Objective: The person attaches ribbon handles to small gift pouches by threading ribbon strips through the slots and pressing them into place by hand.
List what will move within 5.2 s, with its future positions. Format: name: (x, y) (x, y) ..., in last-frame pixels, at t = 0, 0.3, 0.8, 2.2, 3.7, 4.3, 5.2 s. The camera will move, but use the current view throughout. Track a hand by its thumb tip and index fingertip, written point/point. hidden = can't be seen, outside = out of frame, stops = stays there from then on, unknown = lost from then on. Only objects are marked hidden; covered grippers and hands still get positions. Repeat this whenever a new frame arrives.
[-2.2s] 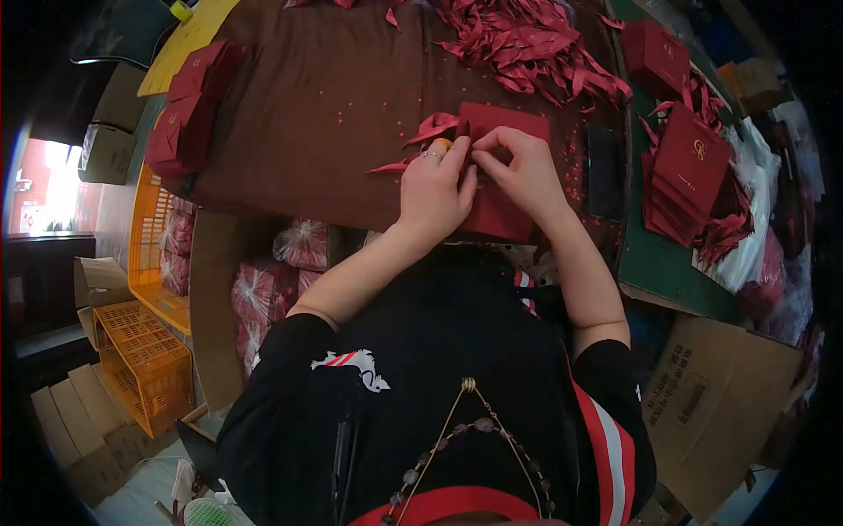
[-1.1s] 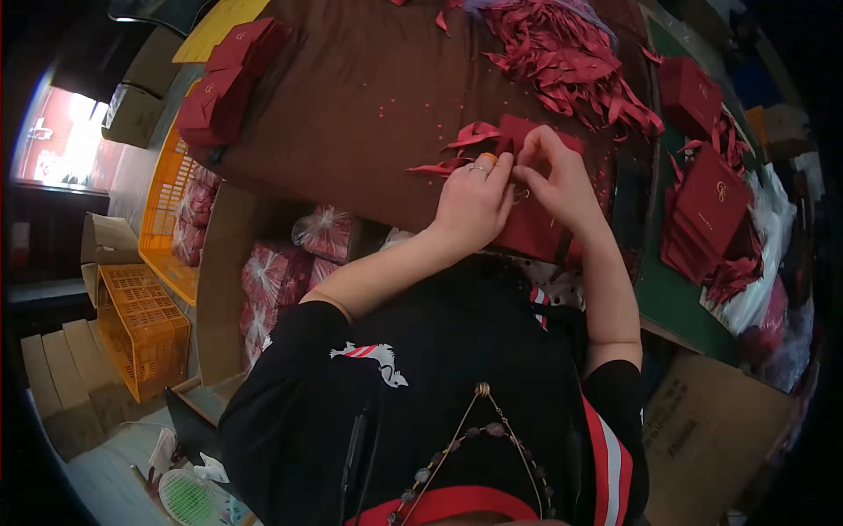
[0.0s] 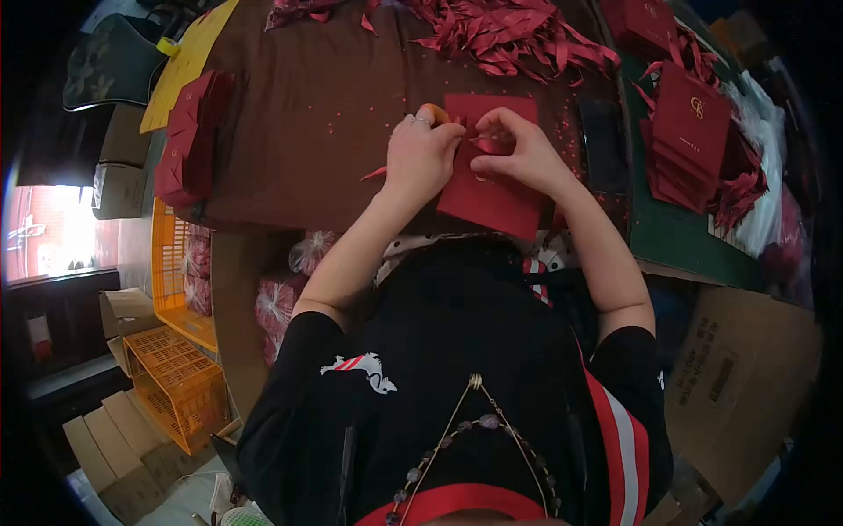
dark red gift pouch with gold logo: (494, 187) (493, 180) (510, 179) (494, 180) (500, 185) (499, 178) (511, 185)
red satin ribbon strip: (485, 143) (454, 128) (501, 132) (475, 121) (472, 145) (476, 143) (477, 156)
left hand: (454, 138)/(458, 129) (357, 108)/(353, 99) (464, 185)/(449, 153) (470, 189)/(447, 159) (457, 188)/(456, 179) (450, 189)/(458, 173) (449, 225)/(467, 180)
right hand: (475, 160)/(482, 132) (487, 167)/(490, 127) (569, 153)/(552, 142) (481, 176)/(487, 170) (468, 187)/(474, 182) (473, 187)/(477, 182) (491, 182)/(488, 164)

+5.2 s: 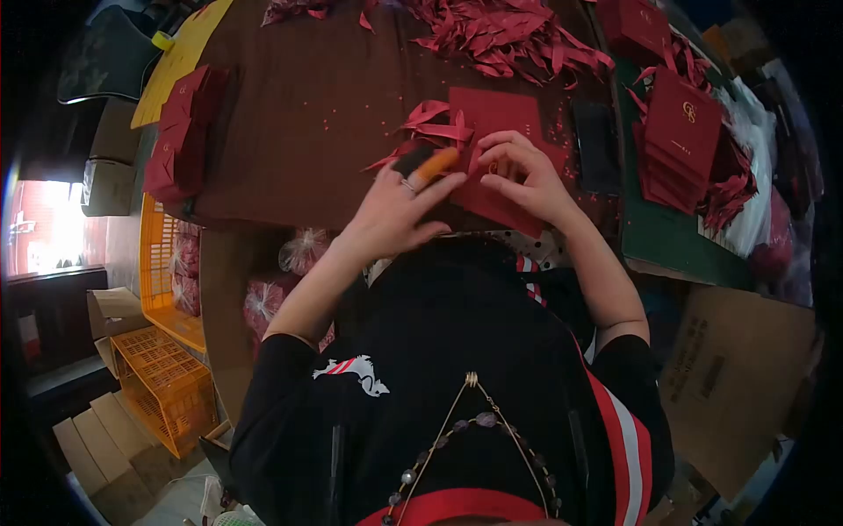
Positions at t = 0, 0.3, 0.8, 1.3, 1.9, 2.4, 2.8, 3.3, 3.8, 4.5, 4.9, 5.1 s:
dark red gift pouch with gold logo: (507, 184) (510, 186) (466, 138) (468, 153) (467, 153) (476, 162) (477, 170) (488, 174) (491, 172) (495, 172) (497, 173) (504, 169)
red satin ribbon strip: (474, 155) (465, 169) hidden hidden hidden hidden hidden hidden hidden hidden hidden hidden
red satin ribbon strip: hidden hidden hidden (538, 76) (593, 122) (505, 193) (541, 192) (553, 187) (557, 186) (529, 194) (526, 194) (488, 135)
left hand: (444, 223)/(464, 178) (446, 223)/(472, 212) (421, 100)/(417, 93) (462, 159)/(428, 131) (455, 161)/(418, 121) (452, 156)/(425, 125) (451, 156)/(435, 128) (459, 162)/(446, 132) (464, 163)/(454, 134) (454, 141)/(460, 125) (450, 133)/(459, 129) (400, 107)/(406, 101)
right hand: (487, 181)/(484, 163) (516, 89)/(517, 81) (541, 72)/(546, 67) (536, 86)/(542, 80) (653, 110)/(664, 105) (470, 129)/(469, 123) (462, 142)/(462, 132) (465, 142)/(468, 134) (466, 139)/(470, 133) (469, 142)/(473, 137) (470, 147)/(480, 137) (478, 145)/(489, 136)

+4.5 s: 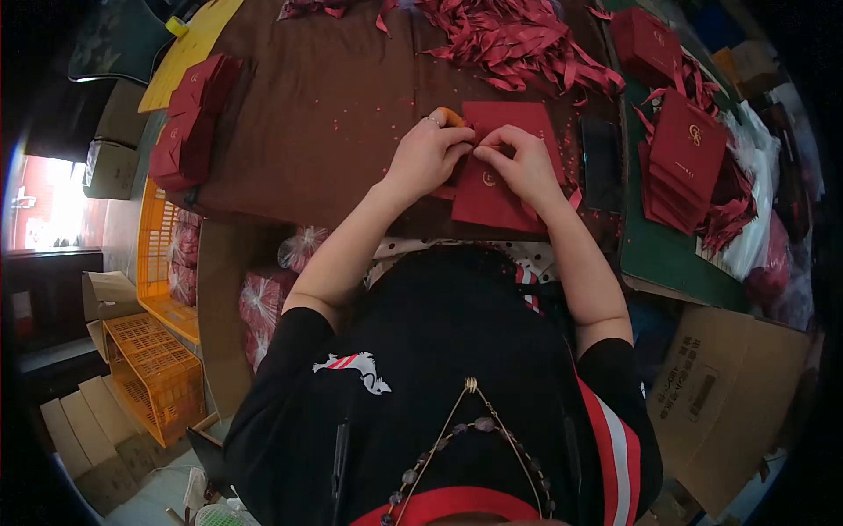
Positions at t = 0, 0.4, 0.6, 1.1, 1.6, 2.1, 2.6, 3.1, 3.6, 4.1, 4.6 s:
red satin ribbon strip: (533, 208) (531, 207) (496, 147) (502, 152) (507, 153) (509, 154) (506, 152) (511, 157) (501, 144) (501, 141) (506, 150)
left hand: (464, 151)/(470, 135) (460, 142)/(469, 139) (413, 112)/(419, 107) (487, 196)/(466, 155) (485, 203)/(468, 163) (485, 204)/(468, 157) (485, 206)/(466, 159) (487, 202)/(460, 170) (474, 195)/(456, 181) (468, 192)/(460, 172) (477, 201)/(474, 175)
right hand: (478, 152)/(482, 147) (478, 157)/(488, 148) (486, 156)/(497, 148) (527, 132)/(530, 123) (563, 183)/(579, 188) (558, 196)/(576, 202) (577, 175)/(582, 177) (577, 190)/(572, 181) (510, 180)/(502, 163) (501, 182)/(503, 173) (493, 196)/(494, 186)

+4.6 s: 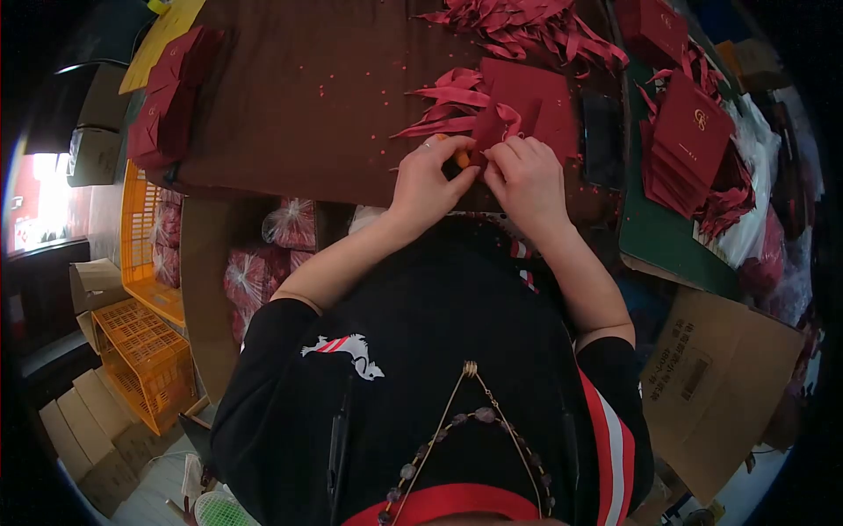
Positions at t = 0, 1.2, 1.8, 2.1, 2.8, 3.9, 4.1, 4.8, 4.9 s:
dark red gift pouch with gold logo: (511, 147) (519, 152) (527, 152) (527, 153) (516, 146) (508, 146) stops
red satin ribbon strip: (506, 118) (512, 120) (515, 121) (511, 119) (484, 127) stops
left hand: (473, 171)/(470, 143) (482, 182)/(481, 154) (482, 169)/(489, 150) (479, 163)/(481, 149) (446, 158)/(445, 117) (370, 314)/(373, 254) (369, 301)/(369, 239) (383, 272)/(377, 207) (385, 266)/(379, 199)
right hand: (491, 165)/(493, 156) (499, 166)/(497, 151) (502, 166)/(501, 146) (504, 157)/(511, 144) (499, 148)/(505, 147) (486, 153)/(492, 150) stops

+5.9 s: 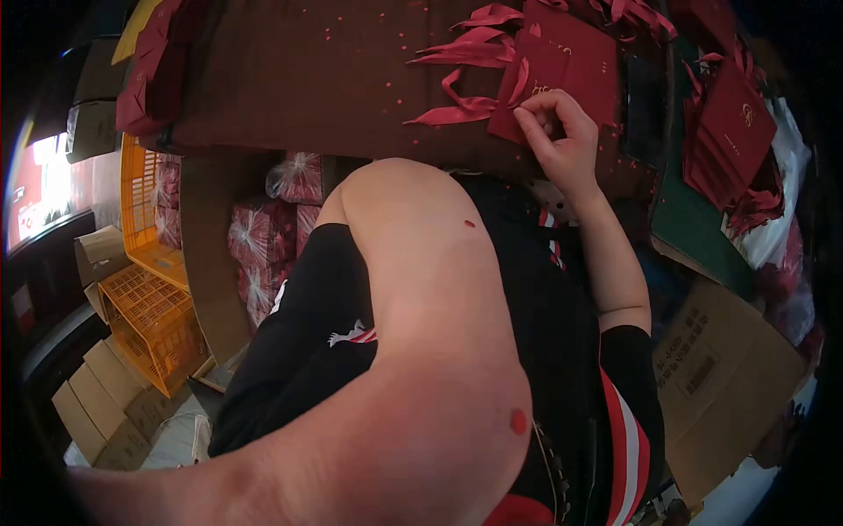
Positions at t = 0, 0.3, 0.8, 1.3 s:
left hand: (424, 213)/(408, 128) (432, 202)/(413, 118) (486, 179)/(476, 90) (514, 193)/(507, 109)

